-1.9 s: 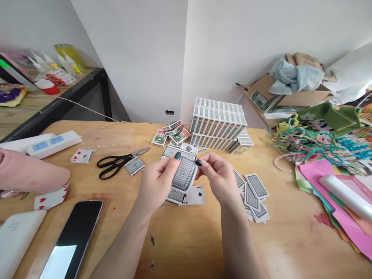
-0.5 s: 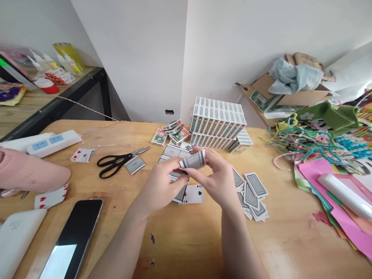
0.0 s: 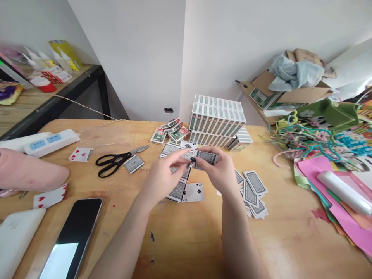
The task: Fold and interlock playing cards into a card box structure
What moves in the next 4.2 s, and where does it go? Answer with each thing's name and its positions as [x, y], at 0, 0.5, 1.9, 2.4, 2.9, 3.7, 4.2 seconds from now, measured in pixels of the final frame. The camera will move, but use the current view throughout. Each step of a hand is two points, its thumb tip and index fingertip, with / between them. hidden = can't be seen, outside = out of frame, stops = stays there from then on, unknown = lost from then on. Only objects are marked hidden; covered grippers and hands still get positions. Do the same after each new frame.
gray patterned playing card: [204, 159] [201, 162] [210, 167] [202, 160] [210, 149] [203, 146] [203, 147]
box made of playing cards: [171, 171] [173, 169] [175, 173] [174, 171] [171, 169] [166, 166] [166, 167]
left hand: [184, 163]/[187, 150] [187, 173]/[170, 147] [169, 164]/[180, 148] [164, 160]/[178, 161] unknown
right hand: [195, 158]/[199, 151] [200, 155]/[199, 156] [213, 147]/[204, 157] [210, 147]/[198, 148] [216, 147]/[208, 144] [207, 156]/[215, 136] [202, 163]/[204, 147]

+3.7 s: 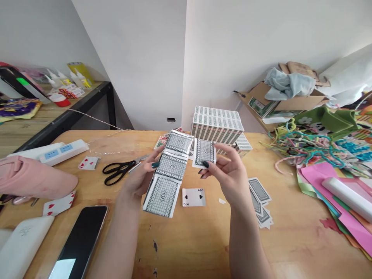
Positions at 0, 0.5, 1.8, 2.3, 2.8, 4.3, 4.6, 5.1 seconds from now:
gray patterned playing card: [204, 153] [203, 154] [194, 160] [189, 173] [185, 167] [184, 172] [180, 172] [178, 165]
left hand: [161, 165]/[168, 146] [162, 166]/[171, 147] [183, 176]/[196, 165] [186, 169]/[188, 167] [186, 168]/[188, 168] [182, 174]/[184, 171] [183, 173]/[185, 170] [182, 163]/[180, 156]
right hand: [207, 163]/[215, 144] [203, 169]/[204, 154] [200, 167]/[203, 151] [197, 166]/[196, 158] [193, 170]/[189, 161] [193, 174]/[187, 173] [192, 174]/[185, 174] [192, 170]/[188, 166]

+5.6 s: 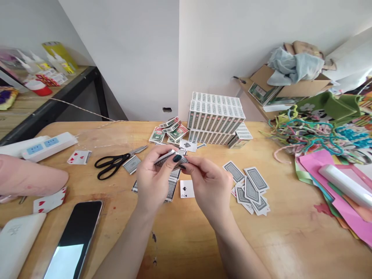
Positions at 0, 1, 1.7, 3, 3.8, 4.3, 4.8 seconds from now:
gray patterned playing card: [171, 160] [170, 165] [173, 169] [173, 168] [172, 172] [186, 166] [190, 186]
left hand: [177, 156]/[175, 150] [172, 151]/[173, 150] [176, 153]/[177, 152] [177, 157]/[177, 157] [173, 154]/[175, 154] [182, 164]/[184, 163] [168, 199]/[164, 173]
right hand: [188, 162]/[181, 160] [181, 166]/[175, 165] [182, 162]/[174, 161] [181, 162]/[174, 159] [184, 169]/[178, 161] [189, 168]/[186, 163] [188, 190]/[185, 185]

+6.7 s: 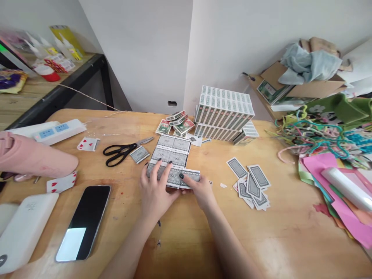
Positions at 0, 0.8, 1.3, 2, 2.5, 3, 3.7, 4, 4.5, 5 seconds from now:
gray patterned playing card: [189, 178] [189, 180] [188, 179] [188, 186] [204, 180] [202, 169] [200, 158] [197, 156] [197, 158] [194, 158]
box made of playing cards: [170, 160] [170, 160] [169, 161] [186, 163] [181, 161] [182, 145] [178, 128] [174, 129] [176, 130] [173, 130]
left hand: [177, 184]/[170, 166] [179, 185]/[171, 166] [176, 184]/[172, 167] [169, 200]/[173, 161] [188, 196]/[194, 180] [184, 159]/[179, 157] [183, 148]/[175, 141] [181, 150]/[170, 138] [182, 151]/[171, 138] [179, 149]/[168, 137]
right hand: [182, 175]/[182, 177] [181, 176]/[185, 179] [184, 176]/[184, 180] [191, 191]/[198, 189] [207, 179]/[201, 166] [210, 173]/[215, 164] [202, 158]/[194, 162] [200, 158]/[192, 160] [200, 158]/[194, 161] [197, 158]/[192, 161]

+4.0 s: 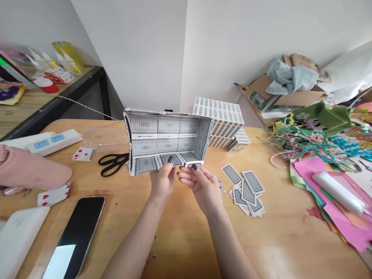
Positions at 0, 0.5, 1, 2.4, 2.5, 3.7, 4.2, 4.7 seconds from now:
box made of playing cards: [167, 141] [169, 142] [166, 142] [166, 146] [166, 146] [167, 147] [167, 148] [170, 148]
left hand: [176, 159]/[165, 147] [176, 160]/[166, 147] [174, 158]/[163, 147] [172, 162]/[169, 154] [172, 162]/[169, 153] [171, 163]/[168, 157] [170, 163]/[172, 165] unknown
right hand: [194, 166]/[187, 168] [194, 166]/[189, 169] [191, 166]/[187, 170] [191, 167]/[185, 168] [190, 167]/[185, 168] [183, 170]/[184, 168] [179, 169]/[179, 170] [180, 170]/[180, 172]

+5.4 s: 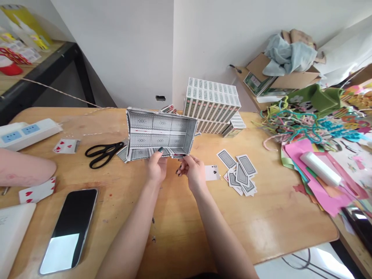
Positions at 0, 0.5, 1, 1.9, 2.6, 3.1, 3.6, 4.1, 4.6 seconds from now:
gray patterned playing card: [181, 157] [180, 153] [179, 156] [175, 162] [180, 181] [179, 183] [178, 187] stops
box made of playing cards: [161, 134] [158, 131] [167, 132] [175, 139] [172, 161] [172, 162] stops
left hand: [162, 150]/[159, 146] [159, 145]/[159, 146] [167, 146]/[158, 139] [170, 155]/[162, 135] [162, 146]/[169, 152] stops
right hand: [183, 157]/[181, 160] [180, 160]/[176, 155] [182, 155]/[177, 158] [175, 161]/[174, 151] [187, 164]/[191, 146] [188, 167]/[180, 155] [188, 168]/[182, 162] [188, 167]/[181, 156] [188, 168]/[184, 155]

